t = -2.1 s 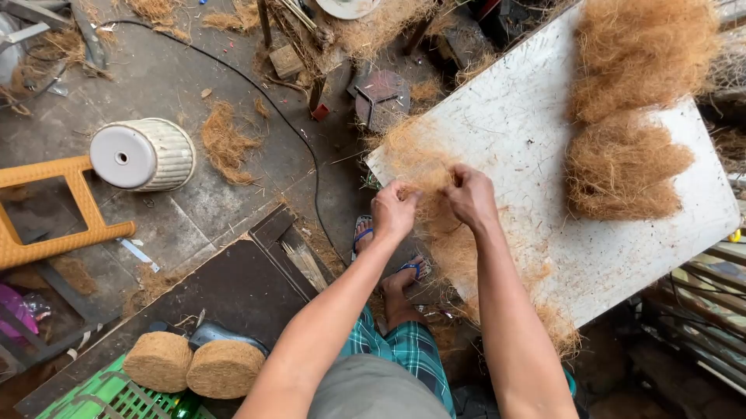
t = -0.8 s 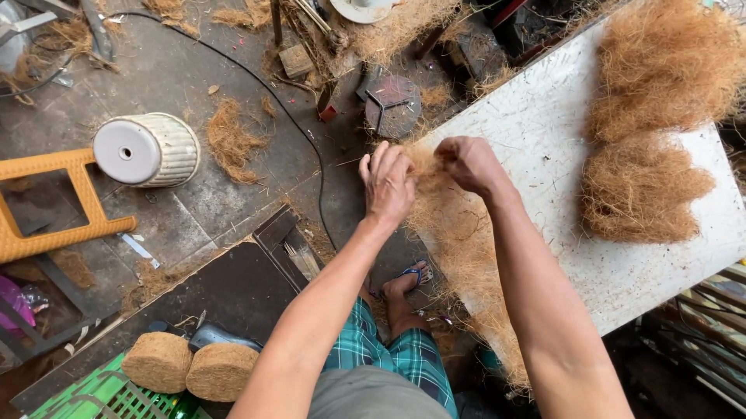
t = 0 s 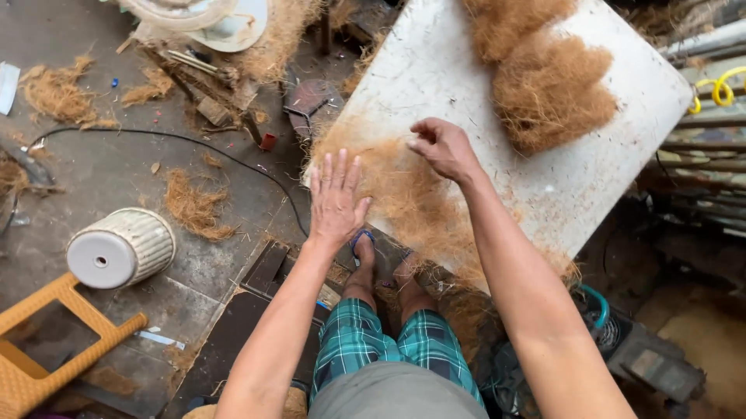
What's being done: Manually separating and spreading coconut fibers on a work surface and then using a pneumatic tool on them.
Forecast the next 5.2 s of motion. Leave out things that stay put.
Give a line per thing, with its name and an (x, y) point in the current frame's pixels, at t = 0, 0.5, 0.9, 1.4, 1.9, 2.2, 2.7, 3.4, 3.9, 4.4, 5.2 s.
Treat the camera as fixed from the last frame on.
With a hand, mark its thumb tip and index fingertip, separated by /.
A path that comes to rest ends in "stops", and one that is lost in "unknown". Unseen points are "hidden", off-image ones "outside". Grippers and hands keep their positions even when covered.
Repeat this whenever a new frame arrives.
thin spread layer of coconut fibers: (425, 209) (421, 212) (429, 217) (447, 221) (453, 222) (449, 224) (449, 232) (455, 240) (465, 239) (452, 229) (464, 237)
left hand: (368, 197)/(358, 157) (392, 232)/(395, 234) (409, 251)/(415, 225) (428, 259)/(429, 225) (446, 274)/(455, 245) (488, 301)/(505, 267) (492, 289)/(490, 273) (484, 262)/(481, 258) (504, 300)/(489, 296) (531, 316)/(525, 312) (526, 320)/(520, 319)
right hand: (411, 146)/(410, 131) (397, 159)/(398, 159) (424, 194)/(427, 185) (462, 174)/(458, 170) (490, 194)/(490, 176) (494, 245)/(493, 231) (525, 251)/(522, 245) (578, 273)/(581, 271) (652, 259)/(672, 243) (581, 281)/(583, 268) (569, 309)/(581, 279)

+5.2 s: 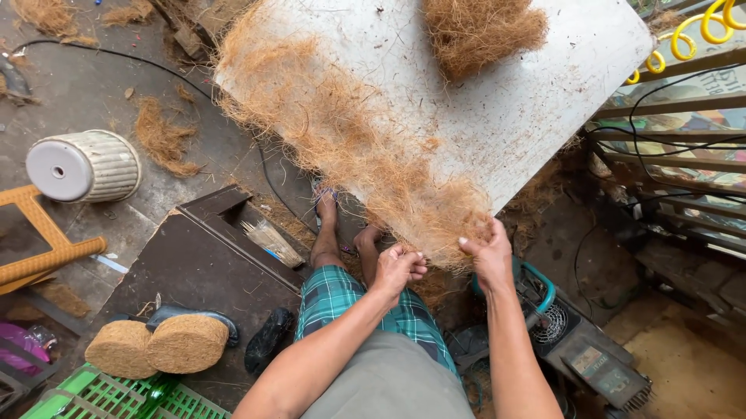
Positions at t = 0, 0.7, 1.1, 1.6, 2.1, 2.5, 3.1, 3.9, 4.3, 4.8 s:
thin spread layer of coconut fibers: (352, 142) (348, 144) (347, 142) (347, 139) (349, 139) (355, 132) (356, 141) (317, 133) (305, 114) (312, 115)
left hand: (423, 254)/(420, 254) (421, 254)/(416, 248) (434, 271)/(425, 291) (458, 237)/(459, 229) (447, 226)/(447, 224) (433, 220)/(432, 224) (410, 177)/(414, 177) (305, 138)/(291, 128) (281, 131)/(287, 132) (292, 121)/(292, 125)
right hand: (459, 240)/(481, 213) (475, 232)/(476, 228) (468, 235)/(468, 226) (459, 234)/(456, 228) (491, 235)/(508, 218) (433, 230)/(448, 201) (424, 237)/(446, 204) (360, 194)/(352, 189) (281, 120)/(289, 115) (337, 122)/(334, 123)

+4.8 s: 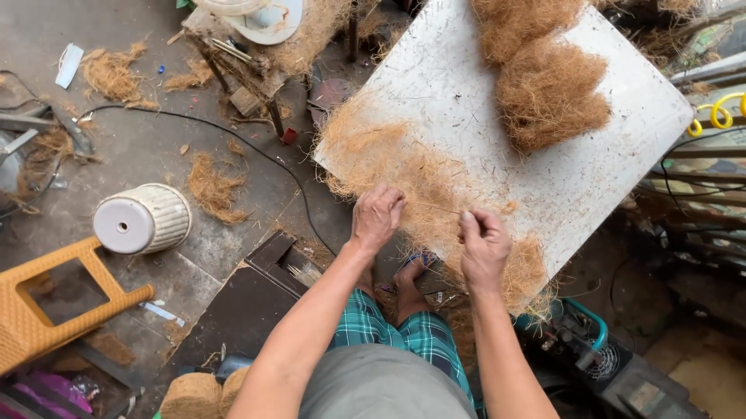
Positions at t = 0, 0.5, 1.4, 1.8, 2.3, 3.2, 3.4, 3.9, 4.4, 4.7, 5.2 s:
thin spread layer of coconut fibers: (427, 198) (430, 206) (423, 197) (431, 202) (438, 210) (435, 202) stops
thick bundle of coconut fibers: (551, 95) (551, 95) (551, 95) (551, 95) (551, 95) (534, 89) (526, 104) (521, 103) (554, 95) (552, 101) (552, 101)
small tuft of coconut fibers: hidden hidden hidden hidden hidden hidden hidden (650, 151) (613, 273) (541, 275) (529, 277)
left hand: (402, 201)/(400, 203) (388, 198)/(387, 199) (460, 280)/(478, 270) (451, 271)/(462, 256) (357, 160)/(350, 143) (506, 172)/(521, 135) (514, 145)/(543, 117) (499, 113)/(518, 102) (556, 168)/(578, 117) (548, 289)/(545, 267) (524, 288)/(518, 258)
right hand: (468, 213)/(463, 213) (596, 245)/(585, 248) (497, 236)/(505, 241) (550, 247)/(569, 236) (565, 264)/(568, 260) (580, 116)/(580, 117) (548, 137)/(550, 133) (658, 145)/(667, 143) (633, 280)/(643, 273) (545, 281)/(549, 276) (534, 284)/(539, 274)

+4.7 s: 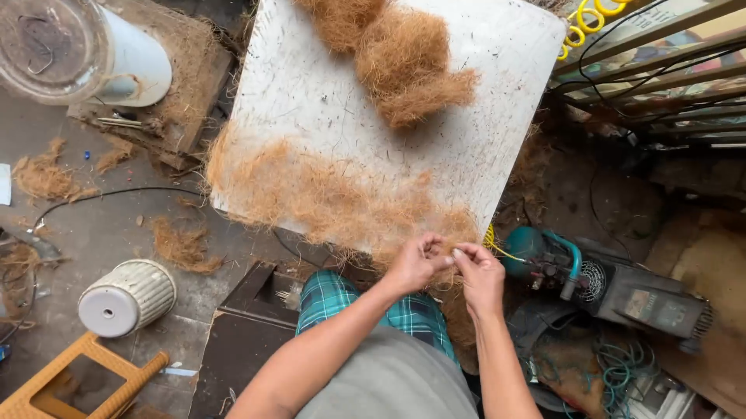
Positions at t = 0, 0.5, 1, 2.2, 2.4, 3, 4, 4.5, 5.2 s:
small tuft of coconut fibers: hidden hidden hidden hidden hidden (535, 148) (436, 248) (433, 254) (440, 256)
left hand: (450, 262)/(446, 240) (438, 264)/(428, 236) (428, 265)/(419, 247) (437, 279)/(432, 259) (423, 188)/(419, 160) (418, 98)/(426, 95) (410, 244)/(398, 226) (402, 250)/(402, 247) (434, 254)/(429, 245)
right hand: (457, 251)/(461, 245) (445, 259)/(450, 245) (469, 257)/(468, 249) (487, 173)/(493, 147) (467, 110)/(470, 56) (551, 146)/(549, 134) (456, 233)/(459, 220) (455, 241)/(454, 231) (444, 257)/(445, 254)

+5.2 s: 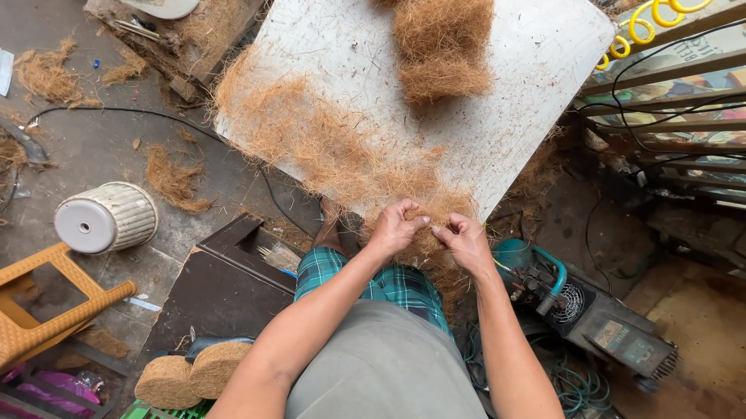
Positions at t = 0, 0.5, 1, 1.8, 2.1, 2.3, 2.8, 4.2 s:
left hand: (426, 223)/(424, 213) (407, 215)/(406, 205) (430, 229)/(406, 199) (396, 218)/(381, 196) (404, 244)/(409, 223) (432, 278)/(442, 239) (411, 269)/(422, 235) (398, 227)/(393, 218)
right hand: (434, 230)/(436, 227) (458, 214)/(457, 209) (436, 226)/(448, 209) (473, 214)/(469, 216) (461, 214)/(458, 217) (464, 211)/(459, 212) (412, 208)/(418, 189) (437, 198)/(435, 194)

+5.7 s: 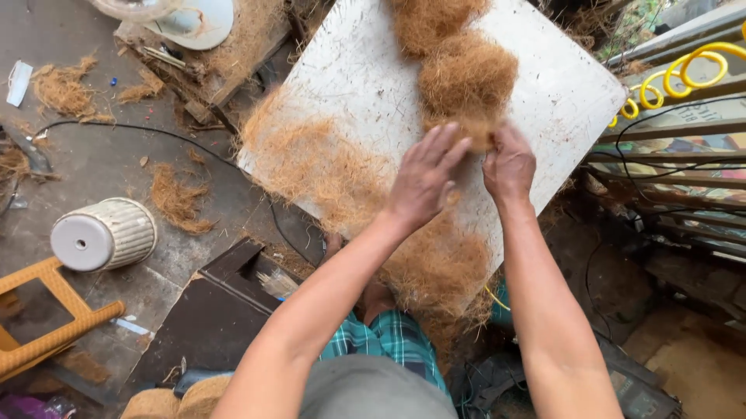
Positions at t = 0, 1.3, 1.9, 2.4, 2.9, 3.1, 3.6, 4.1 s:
small tuft of coconut fibers: hidden (504, 239) (435, 246) (427, 255) (430, 264) (426, 269) (396, 252) (400, 250)
left hand: (448, 179)/(468, 141) (463, 166)/(478, 118) (425, 255)/(424, 239) (418, 250)/(423, 245) (383, 186)/(383, 182) (445, 161)/(427, 125) (382, 249)/(373, 237) (367, 239)/(366, 233)
right hand: (492, 145)/(487, 141) (518, 239)/(523, 228) (438, 256)/(441, 243) (425, 261)/(428, 250) (446, 268)/(449, 255) (443, 275)/(445, 264) (406, 241)/(406, 234) (427, 243)/(427, 238)

